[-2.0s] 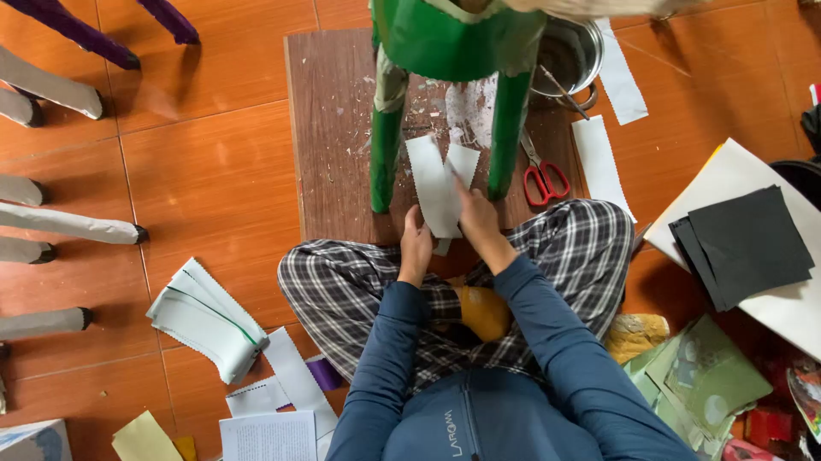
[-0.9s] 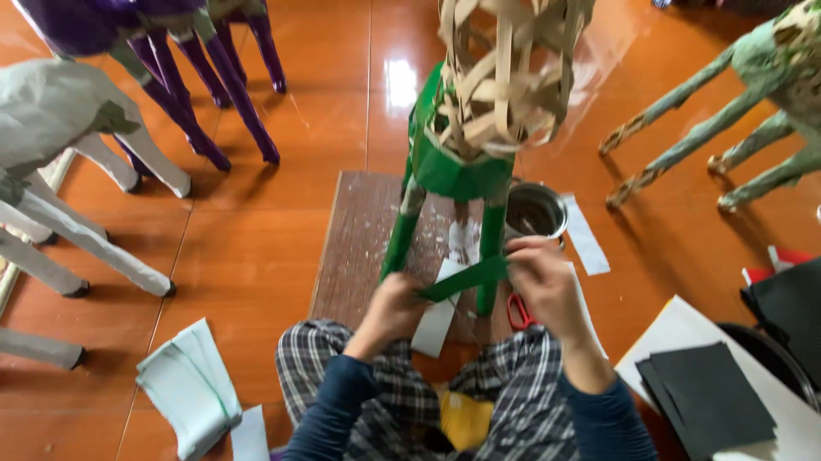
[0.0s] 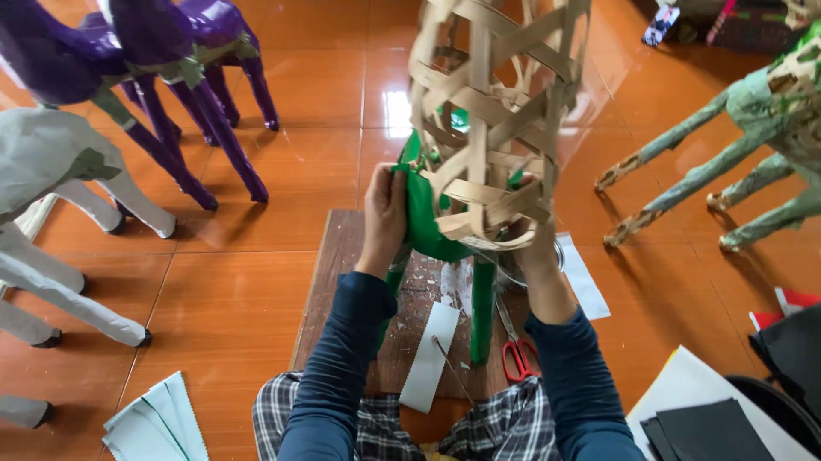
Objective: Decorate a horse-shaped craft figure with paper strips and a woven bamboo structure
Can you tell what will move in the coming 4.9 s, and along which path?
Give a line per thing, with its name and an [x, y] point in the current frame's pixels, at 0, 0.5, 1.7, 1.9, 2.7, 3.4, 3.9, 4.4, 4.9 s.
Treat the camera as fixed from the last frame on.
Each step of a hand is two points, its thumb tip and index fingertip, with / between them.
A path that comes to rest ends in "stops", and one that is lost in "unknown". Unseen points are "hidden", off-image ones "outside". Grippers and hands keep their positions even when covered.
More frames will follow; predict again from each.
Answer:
green horse figure with woven bamboo head: [459, 199] [453, 220] stops
green paper strip with white back: [430, 205] [422, 226] hidden hidden hidden hidden hidden hidden hidden
green paper strip with white back: [430, 356] [430, 356] [432, 338] [425, 336] [428, 344] [422, 331] [419, 329] [414, 314] [424, 314]
thin glue brush: [450, 366] [450, 366] [449, 338] [463, 325] [525, 267] [537, 309] [426, 316] [434, 359] [455, 381]
left hand: [401, 171]/[408, 172] [404, 188]/[414, 166] [423, 373]/[412, 366] [421, 367]/[407, 359] [430, 357]/[407, 355] [432, 353]/[407, 350] [425, 361]/[408, 350] [416, 337]/[411, 345] [420, 331]/[414, 335]
right hand: [527, 191]/[530, 184] [529, 172]/[537, 165] [456, 370]/[456, 358] [470, 397]/[468, 378] [532, 291]/[528, 292] [536, 348]/[530, 341] [449, 348]/[441, 329] [464, 401]/[454, 382] [482, 432]/[476, 415]

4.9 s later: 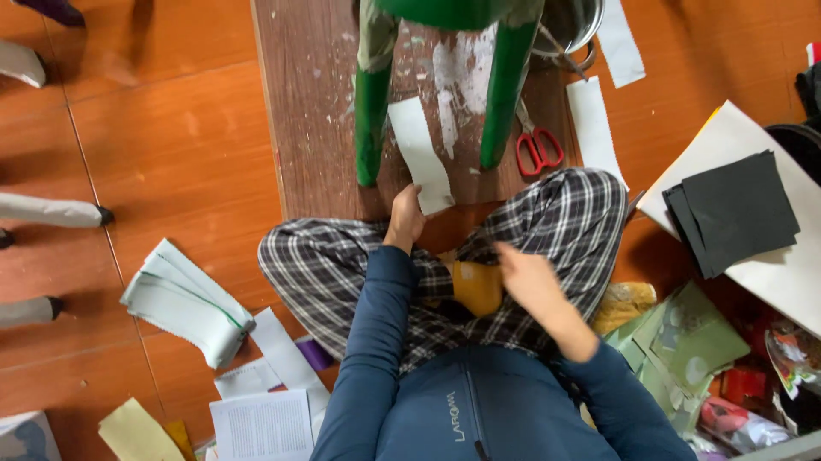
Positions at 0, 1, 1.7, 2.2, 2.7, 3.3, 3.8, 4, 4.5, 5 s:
green horse figure with woven bamboo head: [443, 19] [443, 19] [443, 19] outside [493, 11] [465, 6] outside [460, 2] outside outside
green paper strip with white back: [421, 155] [467, 193] [396, 10] outside outside outside outside outside outside hidden
thin glue brush: [472, 224] [544, 84] stops
left hand: [420, 173]/[411, 174] [447, 201]/[442, 186] outside outside outside outside outside outside outside [405, 178]/[382, 133]
right hand: [506, 262]/[496, 246] [493, 204]/[488, 200] outside outside outside outside outside outside outside [480, 162]/[495, 106]

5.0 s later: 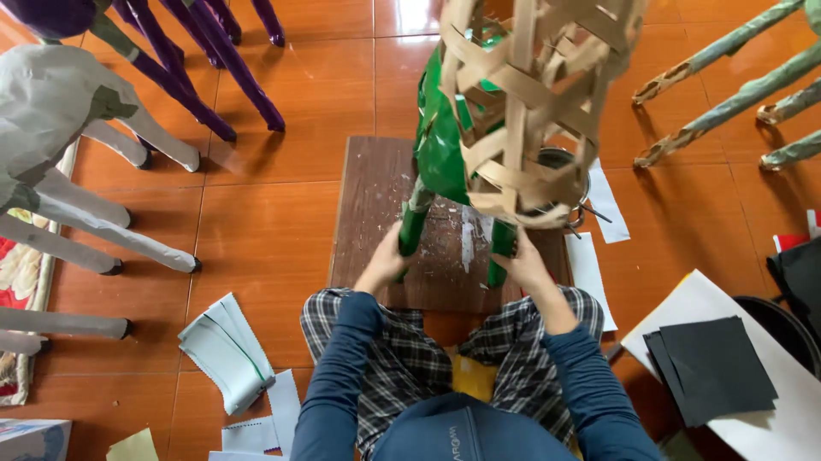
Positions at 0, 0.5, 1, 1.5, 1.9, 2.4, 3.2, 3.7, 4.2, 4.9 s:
green horse figure with woven bamboo head: [481, 141] [446, 85] [453, 102] stops
green paper strip with white back and serrated edge: hidden hidden hidden hidden [200, 426] [200, 424] [206, 348] [395, 311] [406, 300] [412, 298]
left hand: [421, 257]/[411, 220] [406, 212]/[394, 189] [377, 228]/[351, 193] [232, 453]/[219, 457] outside outside [235, 392]/[233, 384] [369, 305]/[369, 290] [397, 285]/[398, 282] [415, 286]/[408, 268]
right hand: [485, 259]/[503, 220] [472, 201]/[481, 174] [479, 250]/[496, 228] [477, 321]/[473, 311] [471, 319]/[467, 310] [473, 322]/[472, 316] [477, 320]/[476, 316] [397, 304]/[392, 288] [421, 290]/[426, 286] [420, 302]/[421, 292]

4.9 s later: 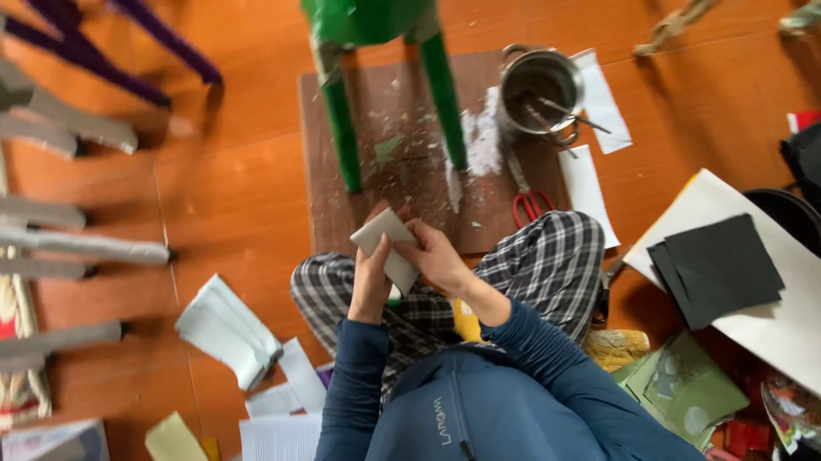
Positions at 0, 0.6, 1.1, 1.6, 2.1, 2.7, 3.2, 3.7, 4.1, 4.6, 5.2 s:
red-handled scissors: [527, 197] [522, 190] [509, 202] [502, 256] [511, 283] [511, 296] [475, 281] [490, 231] [455, 283] [467, 294] [468, 287]
green paper strip with white back and serrated edge: [387, 246] [442, 435] [484, 445] [448, 316] [422, 266] [405, 270] [412, 290] [441, 281] [419, 223] [384, 241] [389, 244]
left hand: [383, 235]/[375, 216] outside outside [424, 286]/[469, 288] [385, 223]/[428, 220] [419, 274]/[434, 255] [437, 282]/[438, 271] [456, 263]/[460, 216] [411, 243]/[422, 224] [372, 224]/[393, 202] [382, 229]/[399, 234]
right hand: [393, 250]/[394, 239] [527, 217]/[535, 198] [511, 226]/[514, 186] [492, 263]/[487, 251] [539, 323]/[490, 299] [543, 312]/[492, 322] [484, 290]/[477, 305] [472, 256]/[472, 226] [457, 287]/[443, 272] [480, 314]/[449, 292] [475, 305]/[452, 285]

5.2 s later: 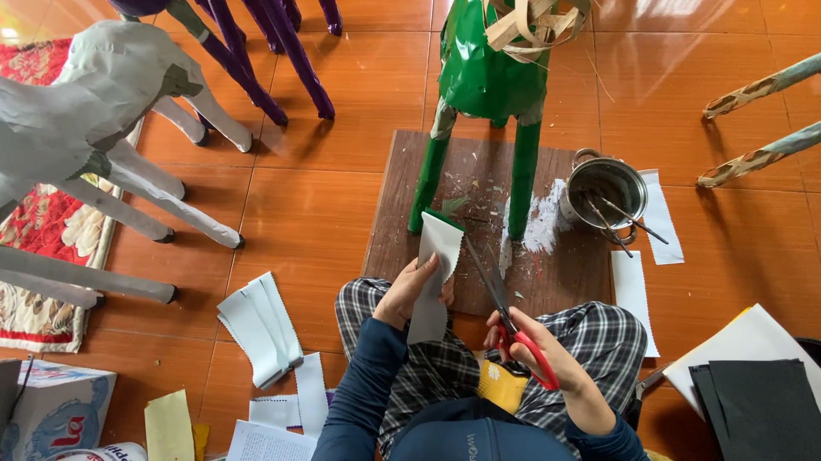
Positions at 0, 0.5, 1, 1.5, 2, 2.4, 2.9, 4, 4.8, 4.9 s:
thin glue brush: [609, 228] [609, 228] [609, 228] [609, 228] [609, 228] [609, 228] [611, 223] [472, 268] [464, 303] [481, 307]
red-handled scissors: [508, 323] [506, 325] [519, 303] [547, 261] [563, 278] stops
green paper strip with white back and serrated edge: [435, 275] [435, 277] [457, 283] [433, 291] [470, 294] [493, 321] [504, 321] [466, 269] [461, 246] [459, 246]
left hand: [436, 256]/[448, 266] [436, 259]/[448, 267] [455, 278]/[448, 286] [436, 271]/[436, 272] [456, 283]/[431, 251] [475, 320]/[481, 303] [474, 317]/[478, 309] [458, 288]/[454, 285] [453, 267]/[451, 268] [451, 266]/[452, 268]
right hand: [509, 345]/[487, 326] [509, 344]/[487, 328] [520, 297]/[507, 309] [538, 271]/[559, 262] [495, 314]/[487, 301] [529, 308]/[526, 302] [614, 256]/[616, 236] [502, 302]/[502, 288] [497, 351]/[485, 334] [510, 354]/[500, 336]

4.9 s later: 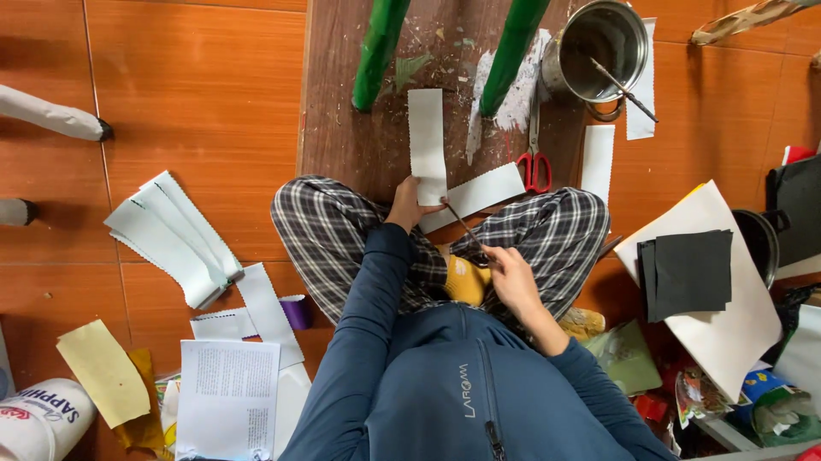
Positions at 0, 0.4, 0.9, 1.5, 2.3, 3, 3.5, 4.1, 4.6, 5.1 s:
green horse figure with woven bamboo head: [449, 32] [449, 32] [449, 32] [449, 32] [449, 32] outside outside outside outside outside
thin glue brush: [464, 227] [443, 143] [490, 148] [648, 143] hidden hidden hidden hidden hidden hidden
green paper strip with white back and serrated edge: [427, 145] [426, 159] [429, 152] [482, 188] outside outside outside outside outside outside
left hand: [420, 172]/[418, 171] [424, 188]/[418, 188] [419, 207]/[429, 193] [473, 184]/[481, 177] outside outside outside outside outside outside
right hand: [489, 266]/[479, 250] [461, 184]/[454, 168] [494, 182]/[494, 162] [493, 199]/[490, 173] outside outside outside outside unknown

